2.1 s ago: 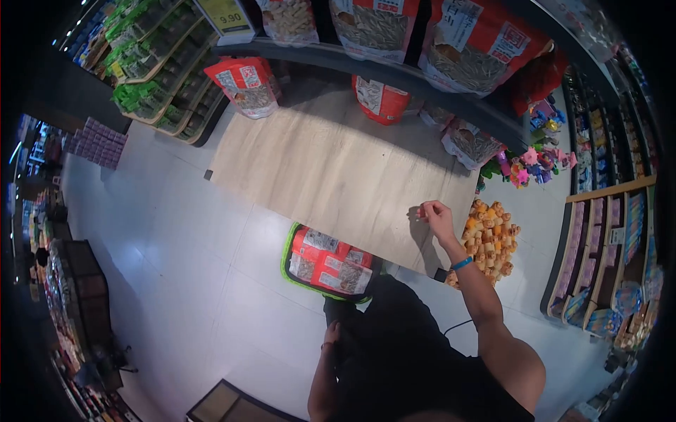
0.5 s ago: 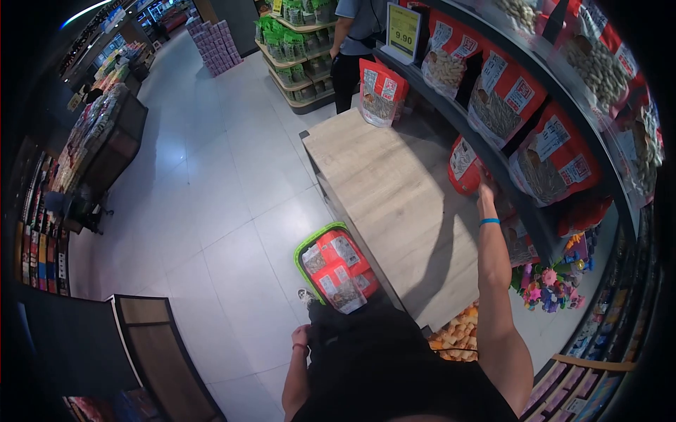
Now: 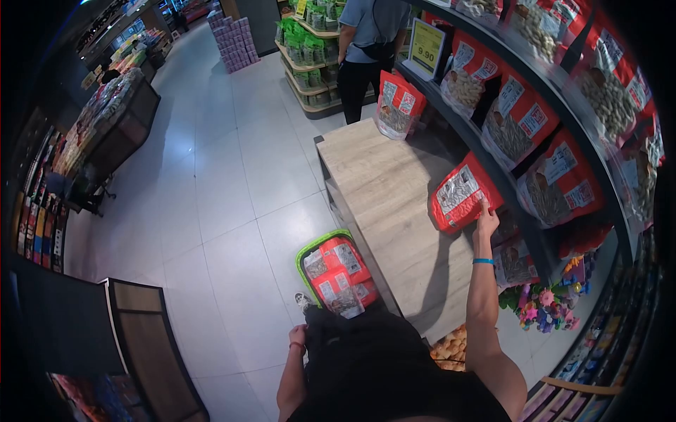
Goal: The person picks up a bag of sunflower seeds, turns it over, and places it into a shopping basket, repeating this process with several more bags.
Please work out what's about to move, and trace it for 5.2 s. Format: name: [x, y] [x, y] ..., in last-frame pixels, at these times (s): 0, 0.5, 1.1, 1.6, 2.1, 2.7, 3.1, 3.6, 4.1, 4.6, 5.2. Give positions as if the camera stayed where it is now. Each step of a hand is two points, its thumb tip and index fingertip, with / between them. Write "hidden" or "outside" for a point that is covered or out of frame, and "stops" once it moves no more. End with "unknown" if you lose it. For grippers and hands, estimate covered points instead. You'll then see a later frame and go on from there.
red bag of pale sunflower seeds: [463, 195] [432, 211] [355, 278] [339, 294] [341, 296] [348, 292] [350, 292] [359, 288] [361, 283] [364, 285] [368, 283]
left hand: [304, 325]/[307, 326] [298, 311]/[301, 312] [319, 292]/[334, 279] [327, 306]/[323, 292] [330, 307]/[324, 295] [346, 319]/[345, 307] [345, 315]/[344, 304] [347, 317]/[346, 307] [352, 322]/[347, 307] stops
right hand: [484, 199]/[482, 201] [463, 215]/[459, 214] [388, 244]/[375, 242] [369, 263]/[360, 259] [367, 270]/[362, 262] [377, 267]/[371, 261] [378, 272]/[376, 262] [387, 266]/[383, 259] [391, 262]/[387, 253] [396, 266]/[394, 257] [405, 260]/[400, 249]

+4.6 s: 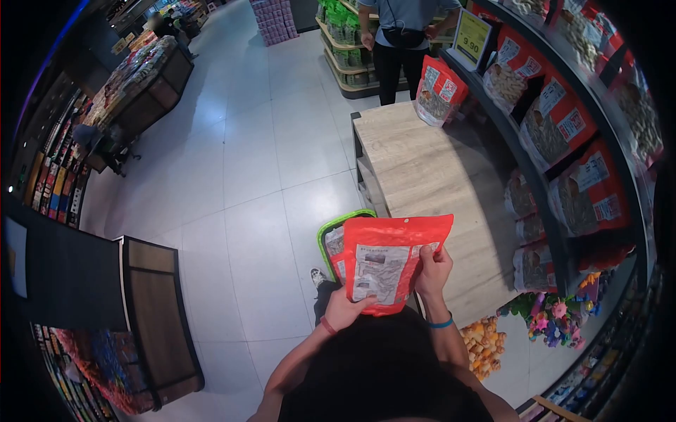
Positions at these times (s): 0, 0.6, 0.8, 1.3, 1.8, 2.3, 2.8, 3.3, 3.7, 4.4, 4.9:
red bag of pale sunflower seeds: [389, 264] [393, 262] [394, 265] [393, 269] [379, 255] [416, 219] [395, 221] [336, 213] [323, 204] [324, 215] [324, 220]
left hand: [373, 300]/[369, 285] [376, 299]/[371, 281] [376, 300]/[372, 284] [376, 300]/[375, 287] [370, 290]/[366, 278] [387, 287]/[381, 259] [330, 241]/[323, 218] [300, 220]/[310, 209] [286, 207]/[299, 196] [286, 233]/[308, 215] [291, 251]/[309, 229]
right hand: [425, 247]/[423, 238] [435, 242]/[431, 231] [436, 247]/[431, 236] [433, 250]/[428, 237] [418, 263]/[435, 235] [387, 267]/[388, 249] [402, 256]/[394, 235] [349, 239]/[348, 230] [335, 233]/[334, 227] [329, 256]/[338, 239] [321, 293]/[333, 267]

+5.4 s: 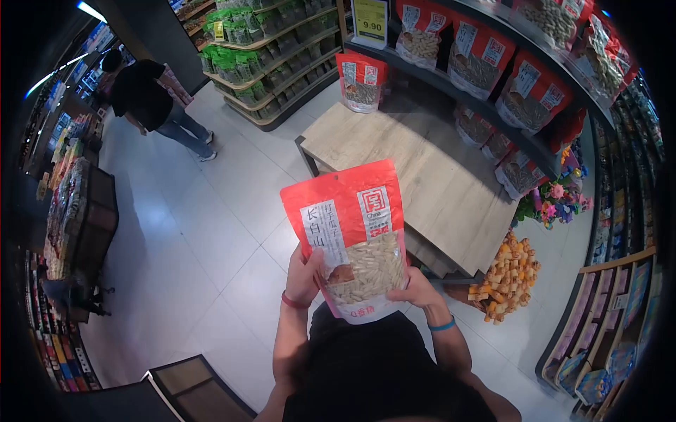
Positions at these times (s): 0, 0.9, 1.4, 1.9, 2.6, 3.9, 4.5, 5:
red bag of pale sunflower seeds: [351, 241] [304, 244] [287, 237] [278, 233] [317, 254] [345, 277] [357, 270] [357, 263]
left hand: [325, 252]/[329, 236] [270, 244]/[272, 231] [257, 244]/[262, 233] [254, 231]/[266, 228] [298, 237]/[305, 239] [334, 263]/[346, 257] [351, 248]/[357, 240] [340, 254]/[352, 248]
right hand: [387, 298]/[379, 272] [324, 211]/[308, 223] [303, 207]/[291, 216] [305, 238]/[307, 236] [324, 260]/[323, 261] [359, 272]/[375, 259] [366, 257]/[372, 248] [361, 267]/[356, 255]

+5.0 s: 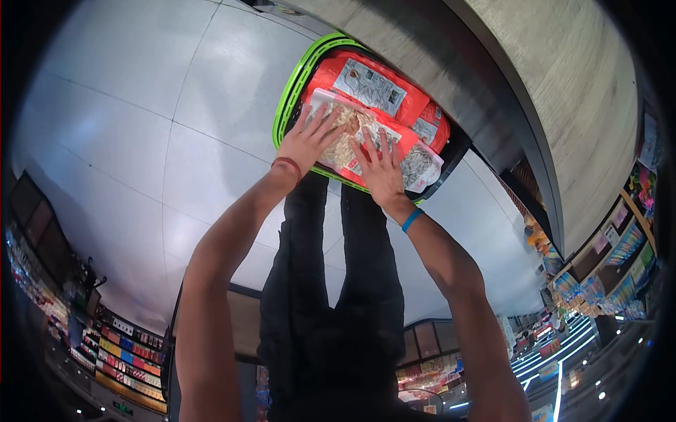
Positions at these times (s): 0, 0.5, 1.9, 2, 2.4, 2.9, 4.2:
left hand: [319, 144]/[346, 127] [326, 161]/[359, 123] [326, 171]/[334, 144] [314, 214]/[315, 184] [288, 254]/[282, 233] [290, 275]/[286, 255] [365, 271]/[347, 257]
right hand: [370, 165]/[355, 141] [369, 160]/[356, 136] [357, 183]/[348, 164] [355, 208]/[354, 199] [368, 283]/[371, 262] [400, 295]/[397, 275] [461, 262]/[456, 256]

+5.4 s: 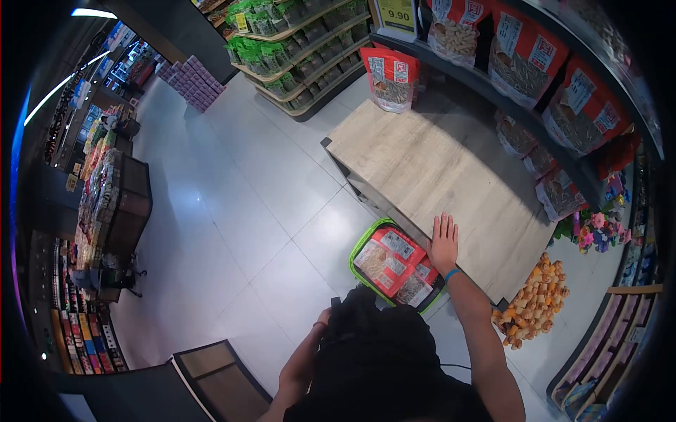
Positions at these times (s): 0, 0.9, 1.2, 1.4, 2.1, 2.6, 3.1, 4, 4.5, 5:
red bag of dark sunflower seeds: [391, 80] [391, 80] [391, 80] [391, 80] [391, 80] [391, 80] [391, 80] [392, 80] [380, 106] [329, 178]
left hand: [339, 310]/[340, 310] [333, 298]/[332, 301] [323, 301]/[323, 300] [310, 321]/[315, 325] [323, 339]/[337, 338] [316, 331]/[328, 332] [297, 308]/[307, 312] [378, 79]/[372, 72] [364, 109]/[365, 113] [306, 185]/[314, 185]

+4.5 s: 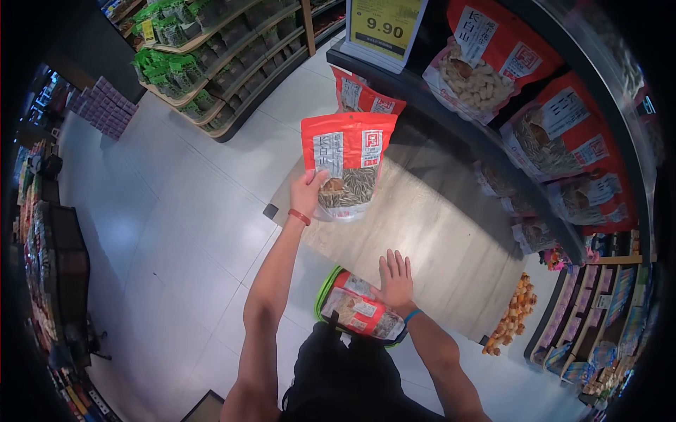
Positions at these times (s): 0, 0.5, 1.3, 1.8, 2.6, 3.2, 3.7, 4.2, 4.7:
red bag of dark sunflower seeds: [345, 167] [313, 315] [359, 395] [380, 408] [438, 389] [414, 416] [391, 402] [356, 316] [350, 293]
left hand: [324, 174]/[324, 177] [284, 330]/[292, 324] outside/[342, 413] outside/[364, 421] outside/[409, 416] outside/[410, 413] [352, 407]/[352, 402] [332, 329]/[334, 328] [346, 317]/[351, 303]
right hand: [373, 288]/[384, 257] [373, 293]/[384, 267] [390, 401]/[376, 388] [417, 421]/[402, 410] [459, 395]/[447, 380] [424, 416]/[428, 402] [433, 384]/[439, 375] [371, 308]/[376, 302] [353, 309]/[360, 290]

